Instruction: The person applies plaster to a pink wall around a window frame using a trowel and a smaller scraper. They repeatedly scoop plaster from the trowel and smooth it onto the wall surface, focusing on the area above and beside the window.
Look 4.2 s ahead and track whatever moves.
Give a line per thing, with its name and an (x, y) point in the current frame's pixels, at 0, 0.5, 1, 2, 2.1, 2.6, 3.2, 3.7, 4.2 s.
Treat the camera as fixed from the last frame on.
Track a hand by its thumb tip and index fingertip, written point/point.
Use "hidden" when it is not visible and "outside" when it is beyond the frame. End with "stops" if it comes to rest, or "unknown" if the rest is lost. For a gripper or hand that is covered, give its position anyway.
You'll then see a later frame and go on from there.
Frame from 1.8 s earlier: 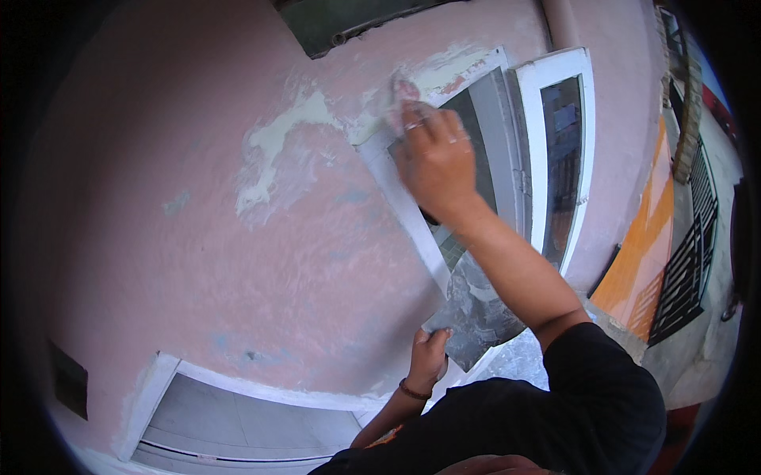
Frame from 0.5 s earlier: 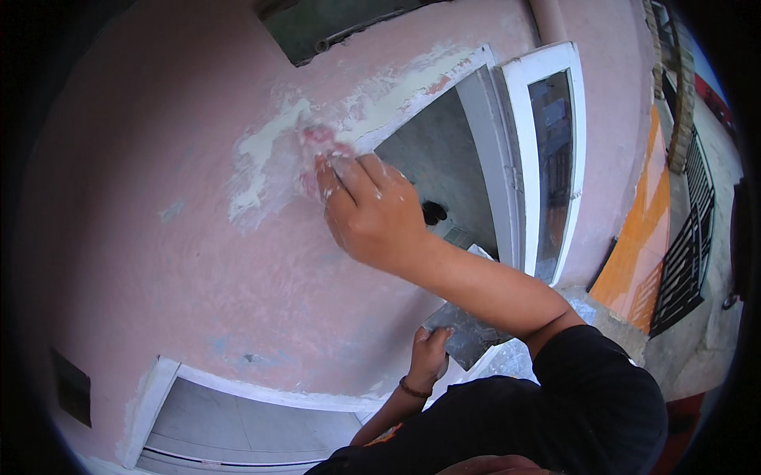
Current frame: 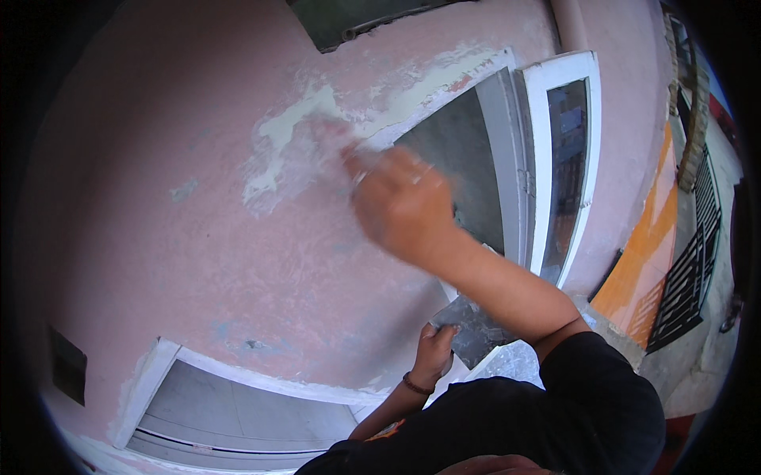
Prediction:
small pink plastic scraper: (333, 145) (432, 78) (434, 76) (548, 195) (553, 201) (545, 255) (587, 240) (540, 260) (511, 266)
wide grey metal trowel: (471, 328) (484, 309) (485, 306) (479, 295) (487, 294) (508, 293) (492, 276) (489, 275) (476, 289)
left hand: (454, 329)/(457, 316) (452, 328)/(454, 319) (453, 326)/(454, 315) (428, 315)/(440, 307) (432, 310)/(447, 302) (447, 303)/(469, 290) (453, 309)/(456, 290) (459, 311)/(459, 289) (469, 314)/(465, 290)
right hand: (371, 182)/(359, 158) (436, 108)/(435, 87) (440, 108)/(437, 85) (557, 207)/(552, 203) (565, 225)/(560, 219) (558, 267)/(555, 253) (607, 261)/(602, 250) (563, 275)/(561, 264) (532, 267)/(525, 258)

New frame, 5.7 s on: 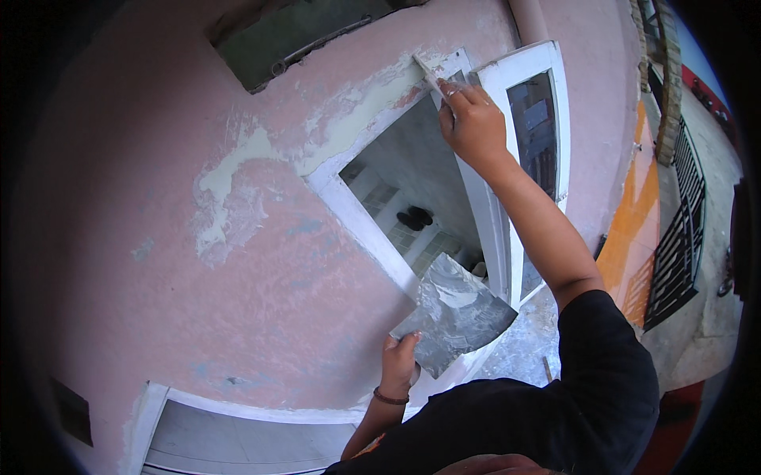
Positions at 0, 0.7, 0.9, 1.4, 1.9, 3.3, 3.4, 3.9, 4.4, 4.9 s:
small pink plastic scraper: (440, 76) (451, 60) (418, 83) (413, 83) (404, 84) (497, 261) (507, 263) (506, 275) (482, 207) (370, 169)
wide grey metal trowel: (457, 312) (452, 315) (454, 314) (454, 314) (457, 313) (469, 308) (470, 308) (460, 312) (439, 333) (445, 318)
left hand: (417, 333)/(417, 324) (415, 337)/(415, 326) (416, 334)/(416, 324) (417, 334)/(418, 324) (418, 334)/(418, 323) (416, 328)/(437, 311) (416, 328)/(436, 310) (404, 336)/(422, 317) (390, 361)/(395, 341) (398, 348)/(398, 330)
right hand: (447, 106)/(443, 86) (456, 83)/(456, 69) (432, 105)/(430, 92) (422, 108)/(418, 88) (426, 114)/(418, 92) (520, 273)/(513, 262) (526, 280)/(521, 268) (523, 286)/(514, 279) (507, 228)/(497, 214) (404, 186)/(381, 179)

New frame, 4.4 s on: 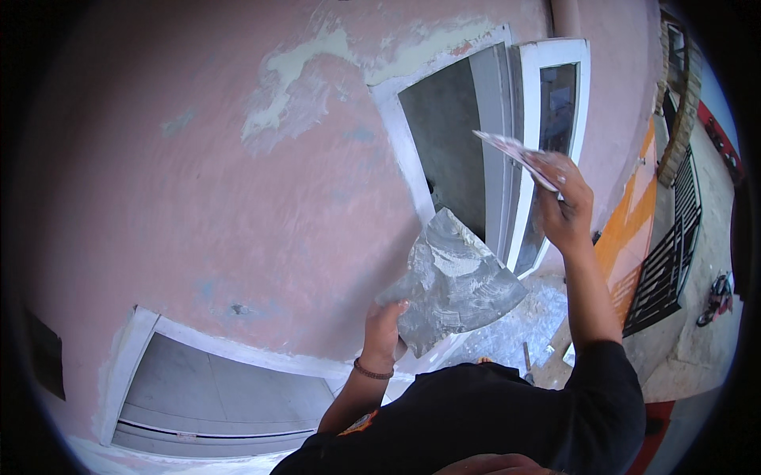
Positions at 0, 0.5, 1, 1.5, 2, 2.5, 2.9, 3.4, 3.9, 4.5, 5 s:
small pink plastic scraper: (517, 154) (422, 100) (410, 100) (389, 109) (392, 108) (391, 113) (448, 121) (506, 178) (522, 169) (450, 81) (445, 80)
wide grey metal trowel: (454, 279) (460, 266) (458, 262) (452, 260) (453, 261) (453, 258) (458, 247) (468, 240) (462, 228) stops
left hand: (403, 303)/(408, 284) (411, 291)/(412, 274) (416, 289)/(416, 267) (412, 288)/(411, 268) (414, 286)/(412, 265) (414, 282)/(410, 264) (416, 274)/(416, 258) (412, 263)/(426, 254) (408, 250)/(423, 238) (416, 250)/(416, 236) (417, 249)/(417, 234)
right hand: (536, 178)/(531, 162) (450, 122)/(433, 109) (436, 124)/(419, 111) (418, 138)/(398, 120) (419, 130)/(402, 118) (420, 132)/(404, 122) (479, 142)/(467, 126) (519, 193)/(518, 176) (534, 182)/(526, 167) (474, 110)/(460, 94) (472, 104)/(457, 91)

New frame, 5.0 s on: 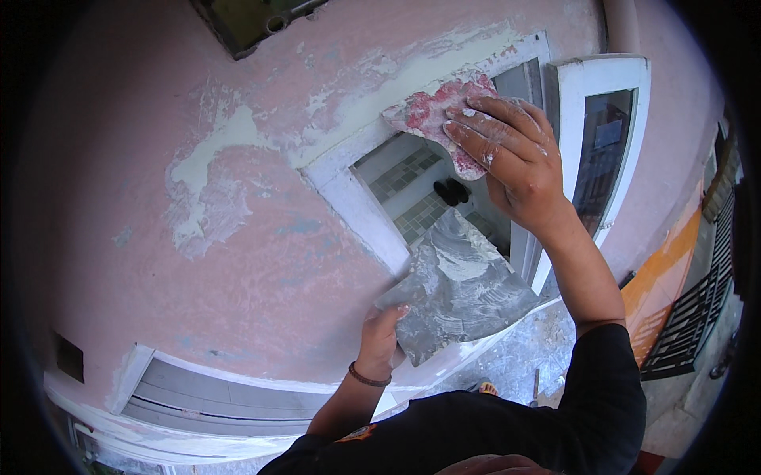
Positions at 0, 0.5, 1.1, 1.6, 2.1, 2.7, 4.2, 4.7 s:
small pink plastic scraper: (442, 114) (438, 116) (513, 165) (515, 243) (597, 262) (529, 277) (522, 289) (517, 263)
wide grey metal trowel: (457, 285) (457, 283) (458, 279) (468, 279) (458, 260) (479, 285) (537, 318) (566, 290)
left hand: (404, 307)/(411, 285) (404, 306)/(412, 287) (401, 300)/(411, 285) (394, 299)/(416, 289) (410, 306)/(412, 279) (448, 336)/(452, 306) (505, 309)/(505, 312) (495, 287)/(507, 285)
right hand: (483, 151)/(457, 134) (484, 143)/(454, 130) (530, 189)/(527, 167) (533, 267)/(531, 251) (602, 283)/(604, 266) (548, 293)/(548, 270) (533, 307)/(537, 297) (509, 332)/(514, 331)

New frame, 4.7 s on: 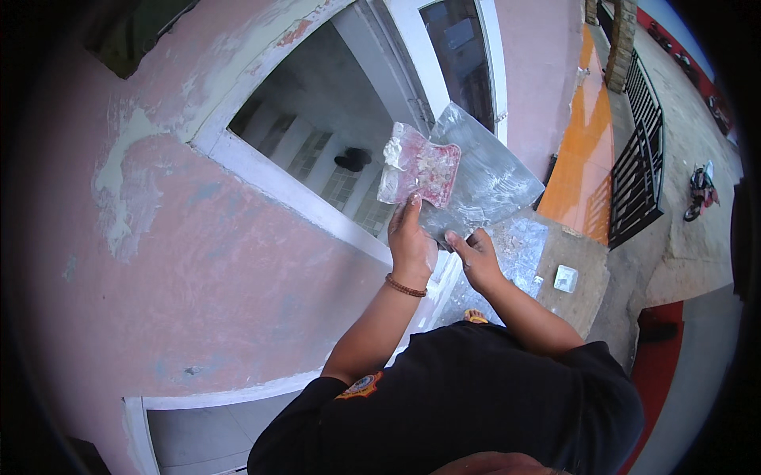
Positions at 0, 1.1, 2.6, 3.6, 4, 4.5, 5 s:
small pink plastic scraper: (420, 167) (381, 253) (377, 269) (386, 265) (380, 267) (374, 267) (378, 253)
wide grey metal trowel: (482, 176) (517, 86) (283, 107) (285, 105) (284, 100) (323, 94) (346, 41)
left hand: (410, 197)/(422, 192) (361, 264)/(367, 254) (361, 282)/(360, 269) (368, 280)/(368, 267) (362, 280)/(362, 268) (357, 281)/(359, 268) (359, 267)/(360, 256)
right hand: (449, 235)/(454, 234) (519, 115)/(516, 83) (346, 155)/(314, 141) (359, 148)/(316, 135) (354, 141)/(311, 127) (394, 135)/(352, 118) (402, 78)/(364, 63)

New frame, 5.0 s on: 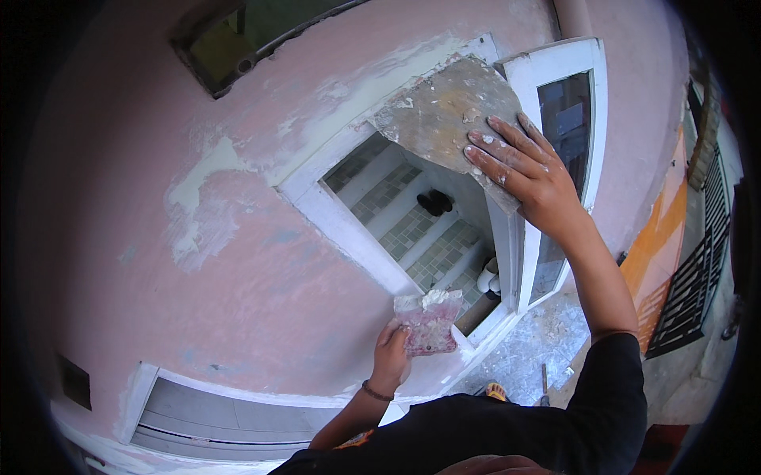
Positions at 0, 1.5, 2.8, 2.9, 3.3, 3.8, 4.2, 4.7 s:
wide grey metal trowel: (454, 119) (464, 107) (460, 100) (466, 111) (452, 139) (429, 123) (430, 124) (461, 179)
left hand: (405, 329)/(410, 319) (405, 331)/(410, 319) (415, 328)/(421, 317) (420, 327)/(426, 316) (412, 336)/(416, 324) (405, 337)/(410, 325) (406, 336)/(411, 323) (408, 327)/(413, 313)
right hand: (500, 173)/(467, 152) (509, 158)/(481, 137) (508, 148)/(476, 127) (513, 159)/(482, 138) (500, 190)/(465, 171) (487, 175)/(448, 158) (495, 167)/(446, 154) (523, 209)/(478, 197)

